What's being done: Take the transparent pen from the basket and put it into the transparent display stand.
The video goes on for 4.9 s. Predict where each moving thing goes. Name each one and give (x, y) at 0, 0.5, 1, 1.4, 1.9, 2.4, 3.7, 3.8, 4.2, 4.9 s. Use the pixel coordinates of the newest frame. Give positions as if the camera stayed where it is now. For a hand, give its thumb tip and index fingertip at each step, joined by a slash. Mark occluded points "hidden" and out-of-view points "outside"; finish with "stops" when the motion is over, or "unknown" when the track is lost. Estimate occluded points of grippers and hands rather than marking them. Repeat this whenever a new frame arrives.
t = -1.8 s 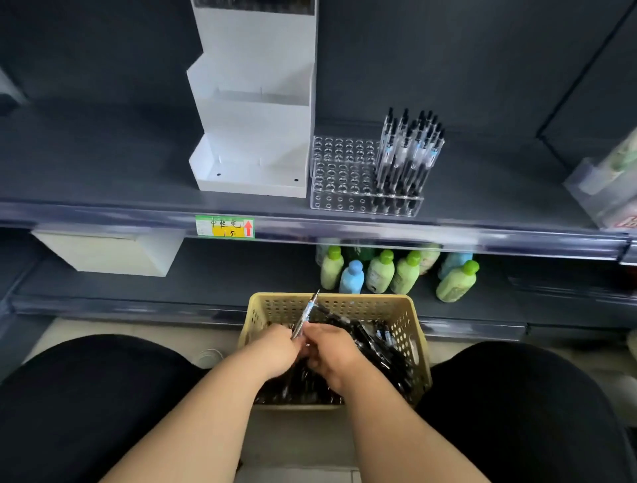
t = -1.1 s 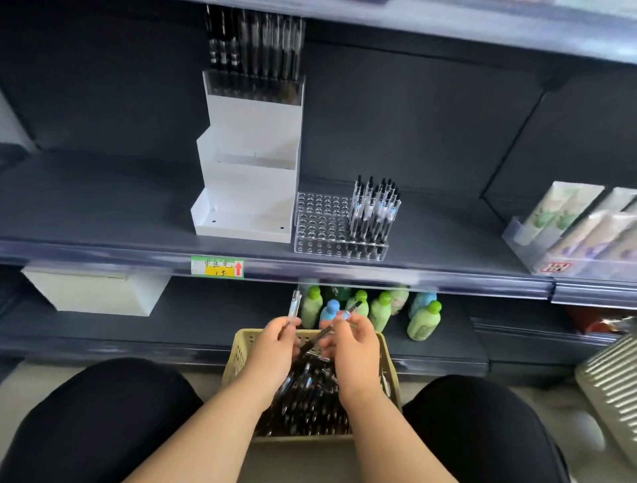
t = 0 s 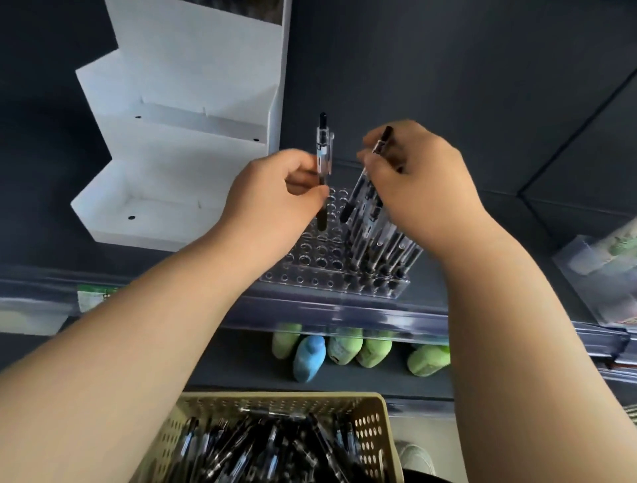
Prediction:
transparent pen with black tip: (322, 171) (324, 177) (342, 198) (348, 197) (347, 200) (347, 200) (347, 200) (347, 200) (347, 200) hidden
transparent pen with black tip: (365, 174) (345, 200) (350, 194) hidden hidden hidden hidden hidden hidden hidden
transparent pen with black tip: hidden hidden hidden hidden hidden hidden hidden hidden (304, 449) outside
left hand: (329, 185)/(330, 170) (329, 191)/(330, 174) (341, 214)/(341, 190) (347, 219)/(343, 202) (266, 341)/(278, 308) outside/(204, 482) (245, 454)/(239, 448) (246, 455)/(238, 449) outside/(239, 450) outside
right hand: (365, 148)/(359, 139) (360, 163)/(353, 142) (371, 151)/(356, 146) (376, 149)/(358, 139) (324, 359)/(311, 324) outside (258, 462)/outside (258, 463)/outside (308, 442)/(300, 465) outside

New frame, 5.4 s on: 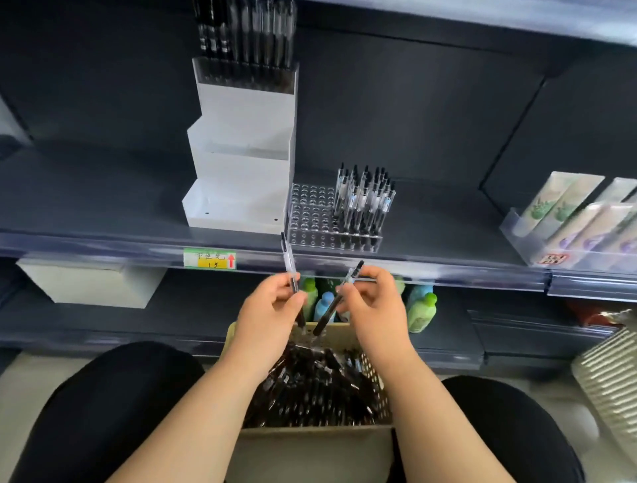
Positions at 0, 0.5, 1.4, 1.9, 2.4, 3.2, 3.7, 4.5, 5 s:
transparent pen with black tip: (293, 279) (317, 172) (315, 185) (319, 187) (322, 184) (340, 197) (342, 201) stops
transparent pen with black tip: (337, 299) (357, 164) (344, 182) (344, 180) (344, 196) hidden hidden hidden hidden
left hand: (305, 290)/(304, 270) (320, 186)/(322, 171) (323, 197)/(322, 185) (326, 200)/(324, 188) (328, 195)/(328, 185) (337, 216)/(331, 208) (337, 219)/(336, 209) (283, 260)/(291, 247) (265, 383)/(281, 361)
right hand: (344, 282)/(353, 273) (362, 149)/(370, 149) (348, 163)/(353, 162) (347, 164)/(351, 162) (349, 173)/(342, 168) (363, 170)/(354, 159) (359, 185)/(350, 174) (344, 266)/(336, 253) (331, 369)/(325, 351)

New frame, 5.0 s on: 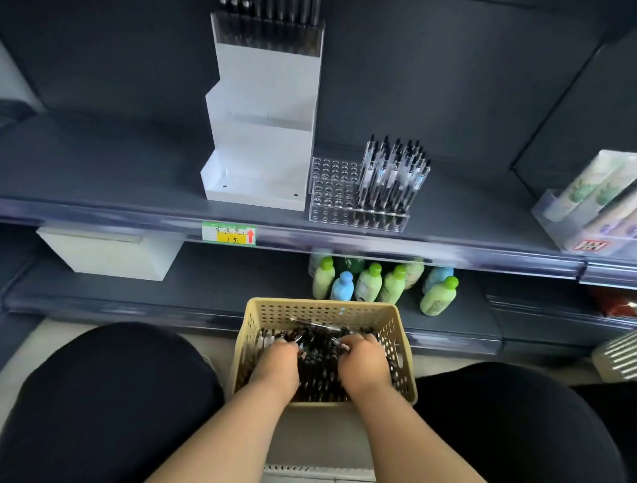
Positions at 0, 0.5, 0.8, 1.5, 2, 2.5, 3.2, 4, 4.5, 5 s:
transparent pen with black tip: hidden hidden hidden hidden hidden (305, 329) (334, 172) (334, 137) (333, 140) (336, 144)
transparent pen with black tip: hidden hidden hidden (332, 316) (360, 315) (356, 311) (384, 158) (351, 159) (344, 165) (347, 160)
left hand: (282, 363)/(297, 342) (292, 330)/(296, 332) (292, 316)/(291, 323) (271, 336)/(278, 329) (299, 356)/(287, 352) (309, 332)/(299, 337) (335, 167)/(335, 163) (336, 134)/(336, 133) (336, 139)/(336, 134) (337, 142)/(339, 140)
right hand: (348, 352)/(342, 333) (318, 325)/(315, 312) (304, 322)/(304, 319) (333, 304)/(330, 308) (349, 314)/(351, 315) (362, 299)/(359, 304) (399, 150)/(406, 144) (355, 136)/(352, 131) (344, 130)/(335, 136) (356, 129)/(338, 122)

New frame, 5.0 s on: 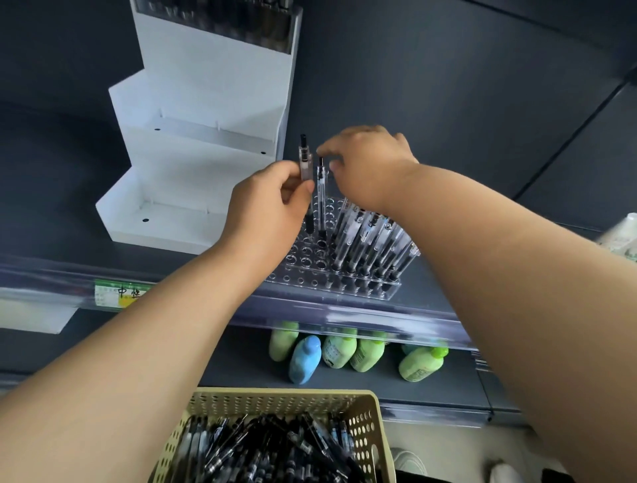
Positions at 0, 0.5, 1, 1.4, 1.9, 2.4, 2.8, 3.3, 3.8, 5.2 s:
transparent pen with black tip: (307, 182) (312, 184) (332, 204) (335, 201) (331, 214) (331, 214) (331, 214) (331, 214) (331, 214) hidden
transparent pen with black tip: (321, 199) (329, 202) (340, 196) hidden hidden hidden hidden hidden hidden hidden
transparent pen with black tip: hidden hidden hidden hidden hidden hidden hidden (230, 449) (262, 467) (286, 184)
transparent pen with black tip: hidden hidden hidden hidden hidden hidden hidden (324, 437) (312, 442) (348, 210)
left hand: (309, 178)/(312, 175) (314, 179)/(316, 173) (329, 206)/(335, 203) (331, 215)/(331, 205) (299, 281)/(309, 259) outside/(211, 477) (199, 482)/(196, 450) (217, 482)/(219, 451) (271, 481)/(272, 472) (297, 202)/(297, 187)
right hand: (338, 160)/(312, 146) (356, 160)/(333, 170) (366, 165)/(337, 146) (373, 175)/(345, 146) (381, 323)/(361, 289) outside/(357, 477) (348, 471)/(339, 454) (327, 468)/(330, 460) (294, 459)/(291, 464) (351, 188)/(361, 191)

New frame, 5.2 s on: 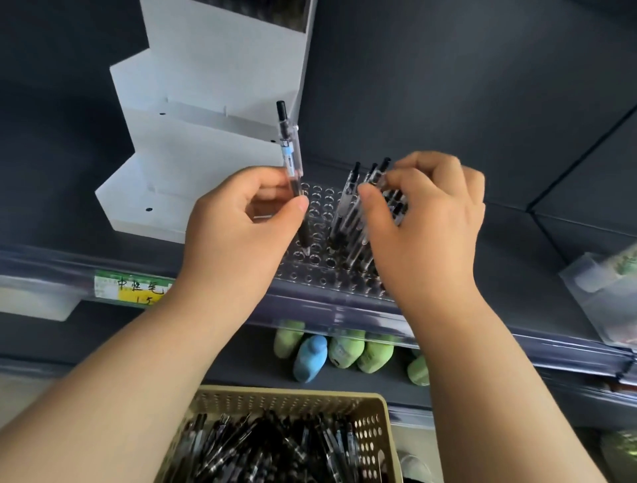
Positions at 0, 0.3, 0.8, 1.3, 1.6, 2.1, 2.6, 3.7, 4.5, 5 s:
transparent pen with black tip: (294, 174) (292, 187) (330, 199) (349, 224) (350, 226) (344, 226) (344, 226) (344, 226) (344, 226) hidden
transparent pen with black tip: (362, 204) (344, 219) hidden hidden hidden hidden hidden hidden hidden hidden
left hand: (305, 195)/(307, 178) (307, 208)/(307, 188) (331, 216)/(340, 196) (338, 246)/(341, 223) (340, 245)/(342, 226) (319, 240)/(329, 214) (295, 232)/(318, 202) (300, 230)/(323, 204) (294, 217)/(315, 190) (263, 342)/(285, 317)
right hand: (366, 180)/(377, 184) (350, 187)/(363, 175) (378, 177)/(363, 171) (404, 202)/(360, 167) (404, 204)/(354, 166) (400, 214)/(349, 165) (416, 176)/(386, 144) (419, 169)/(384, 157) (383, 178)/(359, 149) (326, 423)/(317, 382)

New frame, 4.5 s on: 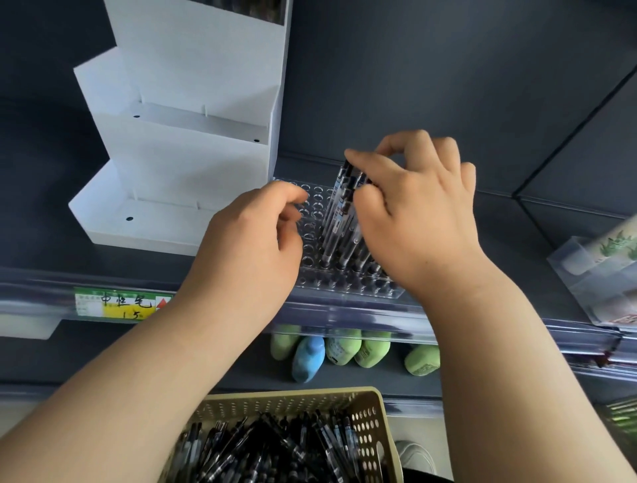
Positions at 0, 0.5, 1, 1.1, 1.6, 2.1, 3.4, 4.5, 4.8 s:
transparent pen with black tip: hidden hidden hidden hidden hidden hidden outside (198, 334) (285, 165)
transparent pen with black tip: hidden hidden hidden hidden hidden (326, 441) outside (493, 359) (436, 146)
left hand: (283, 222)/(304, 191) (258, 355)/(279, 326) outside outside outside/(252, 476) outside/(257, 467) outside (210, 311)/(220, 290) (293, 177)/(300, 150)
right hand: (375, 178)/(348, 146) (328, 436)/(316, 391) outside outside outside/(343, 464) (336, 457)/(338, 450) outside (491, 338)/(484, 348) (428, 136)/(470, 110)

